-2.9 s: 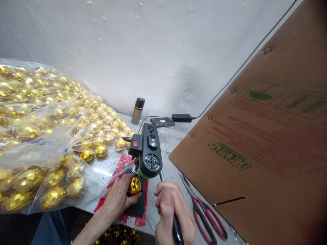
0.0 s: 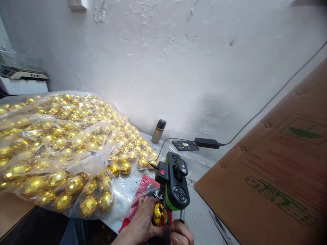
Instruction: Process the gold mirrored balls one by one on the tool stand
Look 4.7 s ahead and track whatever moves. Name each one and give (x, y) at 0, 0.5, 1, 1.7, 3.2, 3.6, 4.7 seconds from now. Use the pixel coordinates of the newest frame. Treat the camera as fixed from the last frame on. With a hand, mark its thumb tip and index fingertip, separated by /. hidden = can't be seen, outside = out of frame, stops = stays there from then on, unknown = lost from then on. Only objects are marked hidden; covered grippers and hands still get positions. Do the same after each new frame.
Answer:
gold mirrored ball: (159, 214) (142, 237) hidden hidden hidden hidden hidden
gold mirrored ball: (125, 167) (125, 167) (132, 170) (150, 209) (156, 211) (160, 212) (160, 216)
left hand: (164, 234)/(161, 208) (141, 203)/(138, 192) (131, 175)/(133, 167) (152, 215)/(146, 197) (153, 223)/(151, 201) (156, 225)/(157, 206) (156, 231)/(158, 212)

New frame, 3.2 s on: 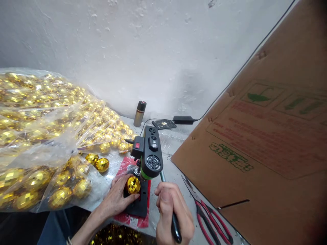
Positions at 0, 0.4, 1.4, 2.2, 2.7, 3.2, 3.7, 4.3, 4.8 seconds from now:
gold mirrored ball: (133, 185) (137, 186) (137, 189) (137, 188) (135, 188) (131, 200) (116, 216) hidden hidden
gold mirrored ball: (102, 165) (102, 165) (102, 165) (102, 165) (102, 165) (102, 165) (115, 164) (134, 182) (135, 191)
drill press lever with black grip: (173, 219) (173, 219) (168, 217) (168, 215) (160, 211) (180, 201) (172, 205) (167, 206) (169, 207)
left hand: (135, 194)/(134, 177) (138, 196)/(139, 180) (138, 200)/(140, 185) (138, 199)/(141, 181) (138, 199)/(141, 181) (135, 212)/(135, 181) (120, 167)/(118, 158) (136, 187)/(134, 170) (137, 198)/(138, 180)
right hand: (164, 190)/(154, 203) (164, 190)/(153, 205) (161, 200)/(149, 213) (159, 201)/(149, 210) (153, 203)/(145, 210) (166, 184)/(156, 196) (162, 189)/(152, 203) (163, 192)/(154, 207) (163, 191)/(154, 203)

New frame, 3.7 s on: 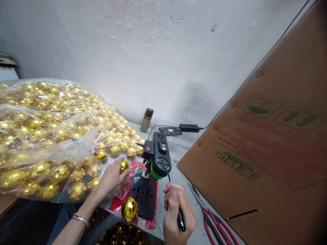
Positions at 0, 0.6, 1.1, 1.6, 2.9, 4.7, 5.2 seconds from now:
gold mirrored ball: (124, 166) (142, 184) (144, 192) (145, 191) (145, 191) hidden hidden
drill press lever with black grip: (178, 212) (179, 212) (181, 212) (178, 214) (185, 206) (180, 198) (180, 198)
clear plastic bag of gold balls: (60, 138) (60, 138) (60, 138) (60, 138) (60, 138) (46, 131) (90, 127)
left hand: (128, 169)/(126, 161) (144, 190)/(141, 174) (144, 201)/(145, 184) (146, 200)/(145, 183) (147, 201)/(147, 184) (96, 182)/(98, 165) (105, 189)/(109, 182)
right hand: (172, 189)/(163, 201) (173, 191)/(164, 203) (173, 189)/(164, 200) (172, 194)/(163, 207) (177, 184)/(166, 200) unknown

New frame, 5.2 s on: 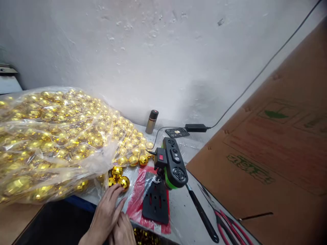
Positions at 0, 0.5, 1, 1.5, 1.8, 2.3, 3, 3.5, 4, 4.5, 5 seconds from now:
gold mirrored ball: (123, 183) (130, 187) (139, 203) (146, 218) (140, 198) (149, 194) (152, 197) (153, 199) (154, 198) stops
drill press lever with black grip: (202, 214) (202, 214) (202, 214) (202, 214) (202, 214) (202, 214) (203, 225) (192, 228) (191, 228) stops
left hand: (119, 196)/(121, 189) (133, 193)/(134, 180) (141, 198)/(140, 195) (145, 220)/(144, 207) (147, 199)/(142, 189) (153, 199)/(150, 186) (156, 205)/(155, 190) stops
right hand: (111, 227)/(107, 214) (135, 229)/(127, 221) (144, 239)/(133, 231) unknown

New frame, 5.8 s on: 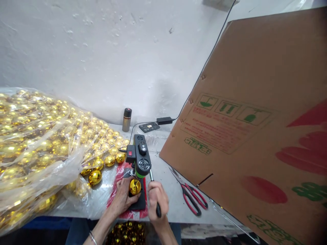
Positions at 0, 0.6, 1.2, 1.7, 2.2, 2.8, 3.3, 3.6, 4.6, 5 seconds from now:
gold mirrored ball: (109, 161) (110, 159) (116, 172) (128, 188) (135, 188) stops
drill press lever with black grip: (156, 201) (158, 195) (161, 193) (161, 192) (161, 193) (157, 202) (158, 204) (158, 204) (158, 203) (154, 203)
left hand: (136, 194)/(135, 179) (113, 162)/(111, 157) (119, 167)/(118, 165) (132, 189)/(128, 178) (135, 190)/(134, 178) (137, 193)/(136, 182) (136, 194)/(135, 184) (136, 194)/(136, 183) stops
right hand: (153, 189)/(146, 198) (154, 182)/(147, 192) (156, 178)/(151, 192) (155, 177)/(150, 191) (155, 177)/(151, 191) (154, 190)/(147, 200) (153, 192)/(147, 202) (154, 191)/(147, 200) (155, 192)/(147, 199) (152, 196)/(144, 201)

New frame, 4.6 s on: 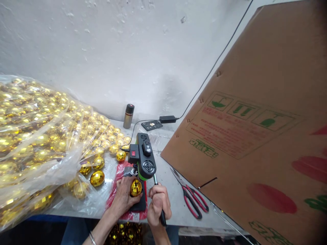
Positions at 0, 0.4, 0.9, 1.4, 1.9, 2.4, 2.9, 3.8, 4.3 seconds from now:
gold mirrored ball: (97, 178) (97, 178) (97, 178) (102, 177) (132, 189) (137, 187) stops
drill press lever with black grip: (160, 207) (156, 207) (169, 197) (164, 204) (169, 200) (168, 202) (161, 208) stops
left hand: (137, 193)/(137, 180) (137, 193)/(137, 180) (136, 200)/(137, 184) (102, 179)/(103, 169) (133, 190)/(129, 179) (136, 192)/(134, 183) stops
right hand: (158, 195)/(149, 203) (155, 199)/(146, 204) (164, 181)/(155, 195) (161, 189)/(153, 203) (162, 181)/(156, 196) (161, 184)/(156, 198) (159, 195)/(151, 206) (157, 196)/(148, 204) (158, 196)/(148, 204)

